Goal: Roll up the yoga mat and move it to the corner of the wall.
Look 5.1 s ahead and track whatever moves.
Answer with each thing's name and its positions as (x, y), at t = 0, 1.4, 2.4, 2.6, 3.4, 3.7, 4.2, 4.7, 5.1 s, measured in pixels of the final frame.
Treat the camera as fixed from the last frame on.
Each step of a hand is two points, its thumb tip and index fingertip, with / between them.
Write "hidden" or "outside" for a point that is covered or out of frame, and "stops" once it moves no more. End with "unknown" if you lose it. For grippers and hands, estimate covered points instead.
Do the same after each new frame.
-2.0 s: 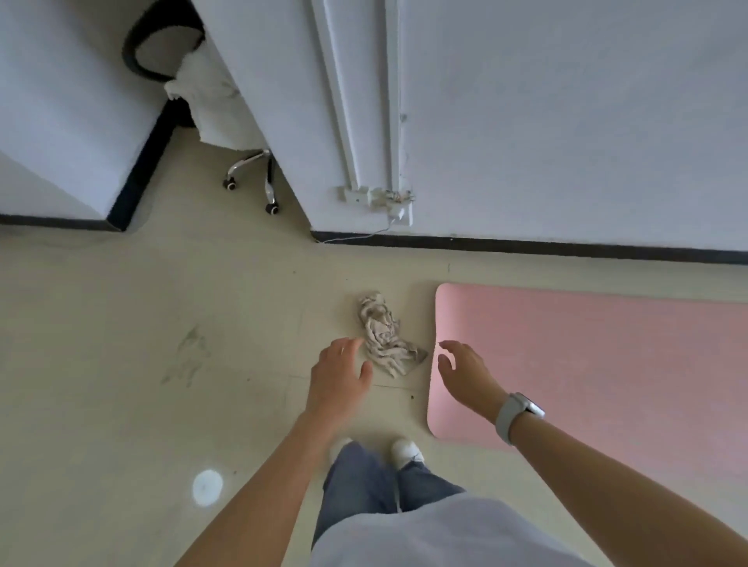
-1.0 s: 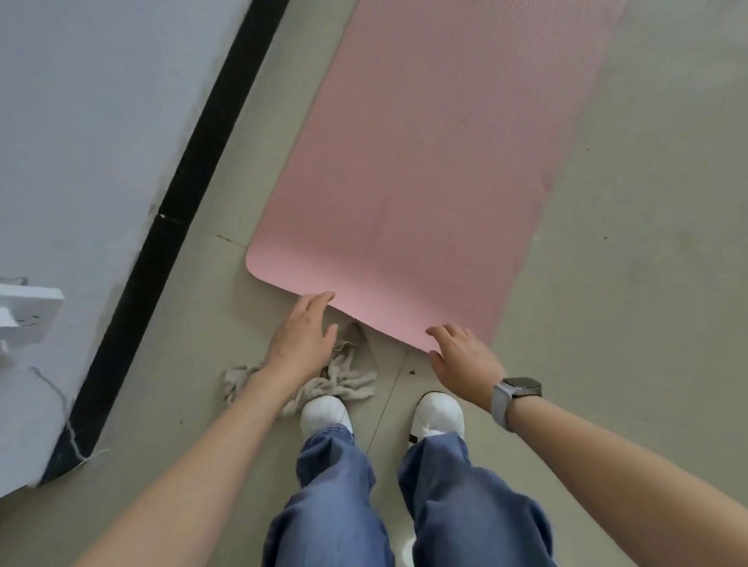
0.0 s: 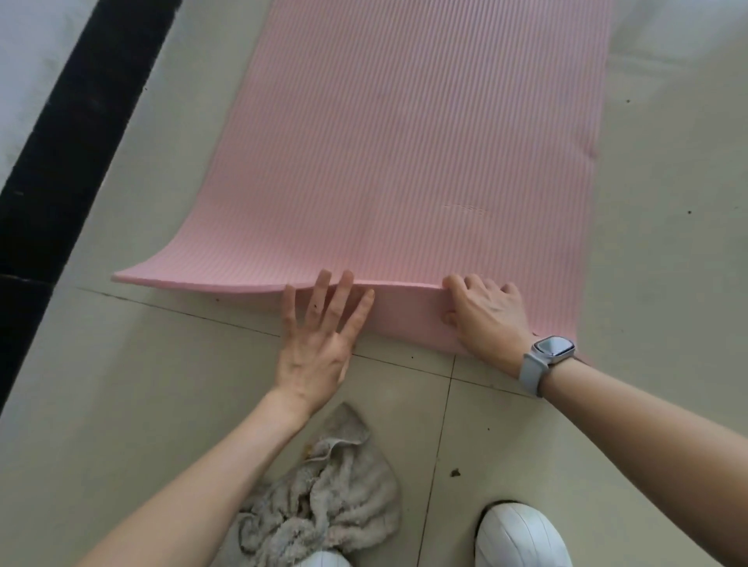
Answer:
pink yoga mat: (409, 170) (429, 142) (426, 57) outside outside outside outside outside outside
left hand: (341, 354)/(366, 282) (365, 332)/(391, 256) (373, 211)/(395, 179) (368, 194)/(397, 181) (402, 139)/(416, 109) (412, 177)/(423, 97) (429, 54)/(451, 11) (442, 58)/outside outside
right hand: (446, 308)/(449, 283) (447, 300)/(458, 281) (475, 249)/(448, 197) (477, 269)/(449, 221) (461, 179)/(450, 111) (487, 112)/(478, 75) (521, 117)/(484, 54) (525, 98)/(513, 56) (527, 0)/outside

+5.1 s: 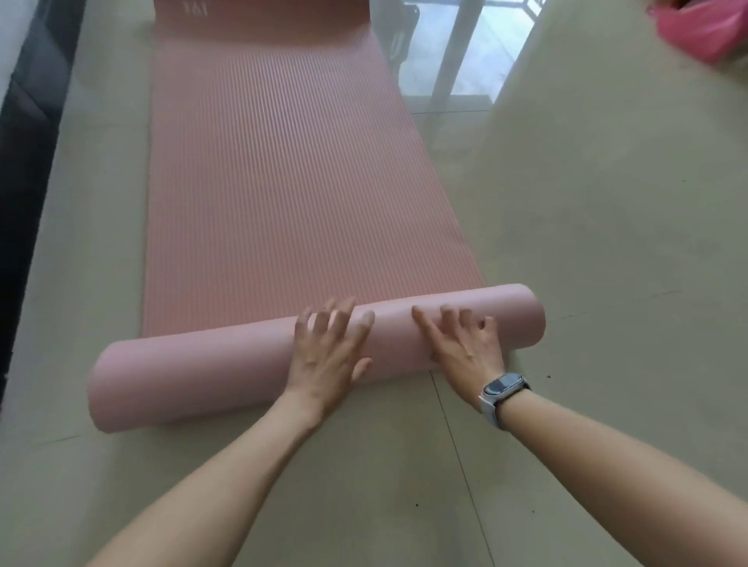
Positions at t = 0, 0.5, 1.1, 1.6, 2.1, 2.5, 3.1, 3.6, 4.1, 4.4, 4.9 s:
pink yoga mat: (298, 251) (297, 207) (332, 134) (335, 93) (305, 74) (272, 49) outside outside outside outside outside
left hand: (368, 383)/(365, 316) (349, 299)/(349, 250) (397, 242)/(389, 190) (385, 206)/(392, 149) (366, 119)/(359, 88) (335, 127)/(352, 88) (308, 35)/(316, 8) (343, 21)/outside outside outside outside
right hand: (441, 365)/(422, 307) (459, 334)/(426, 301) (429, 190)/(417, 179) (446, 142)/(463, 136) (411, 190)/(406, 152) (381, 69)/(392, 42) (378, 27)/(372, 17) outside outside outside outside

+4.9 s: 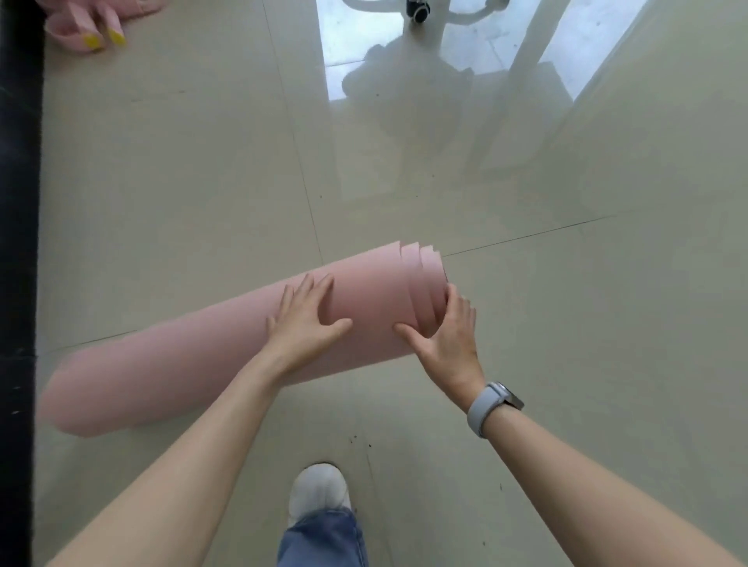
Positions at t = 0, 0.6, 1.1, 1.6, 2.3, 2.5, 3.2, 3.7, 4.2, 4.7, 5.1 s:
pink yoga mat: (245, 341) (112, 304) (6, 366) (158, 317) (181, 282) (185, 282) (91, 118) outside outside outside outside
left hand: (355, 318)/(329, 270) outside unknown
right hand: (397, 326)/(437, 286) outside outside unknown

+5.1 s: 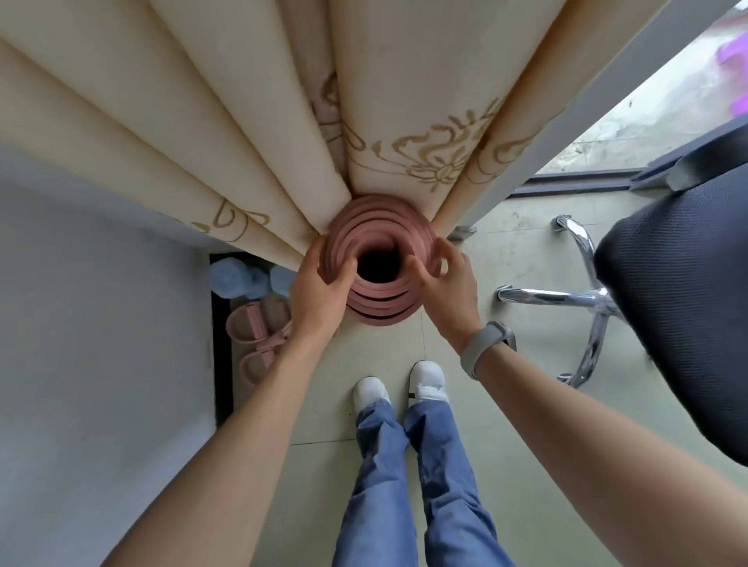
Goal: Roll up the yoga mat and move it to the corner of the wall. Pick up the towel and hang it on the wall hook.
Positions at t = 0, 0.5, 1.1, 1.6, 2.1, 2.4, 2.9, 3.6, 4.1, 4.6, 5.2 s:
pink yoga mat: (380, 260) (361, 267) (365, 246) stops
left hand: (352, 255)/(336, 234) (342, 268)/(315, 246) (490, 321)/(477, 275) outside unknown
right hand: (408, 255)/(427, 242) (401, 265)/(417, 233) (628, 349)/(614, 313) outside unknown

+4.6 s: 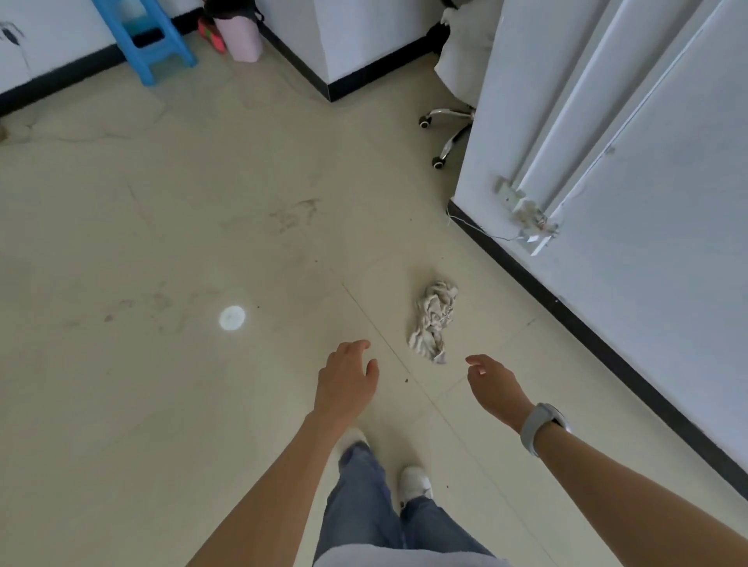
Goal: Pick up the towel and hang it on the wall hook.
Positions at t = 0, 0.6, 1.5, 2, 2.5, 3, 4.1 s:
beige towel with orange leaf pattern: (434, 320) (434, 320) (430, 293) (505, 213) (634, 329) outside hidden
left hand: (372, 358)/(368, 340) (393, 285)/(394, 281) (422, 273)/(422, 266) (495, 186)/(501, 187) outside unknown
right hand: (473, 371)/(466, 362) (434, 304)/(437, 303) (439, 284)/(441, 283) (539, 196)/(535, 208) (665, 368)/(704, 349) outside unknown

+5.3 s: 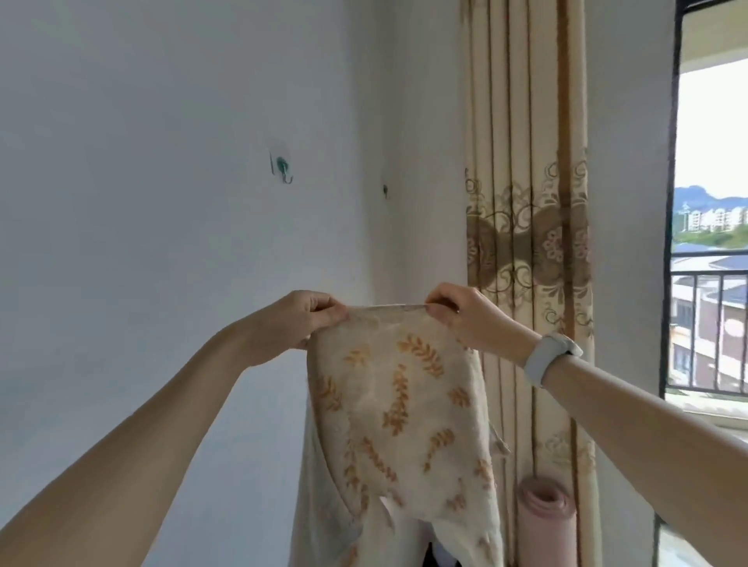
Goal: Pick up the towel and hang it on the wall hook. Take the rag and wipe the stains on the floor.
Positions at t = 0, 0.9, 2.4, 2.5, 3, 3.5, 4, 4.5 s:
beige towel with orange leaf pattern: (397, 438) (298, 258) hidden hidden hidden hidden hidden hidden
left hand: (353, 308)/(354, 332) (259, 155)/(256, 164) unknown
right hand: (424, 304)/(423, 311) (305, 183)/(310, 195) unknown

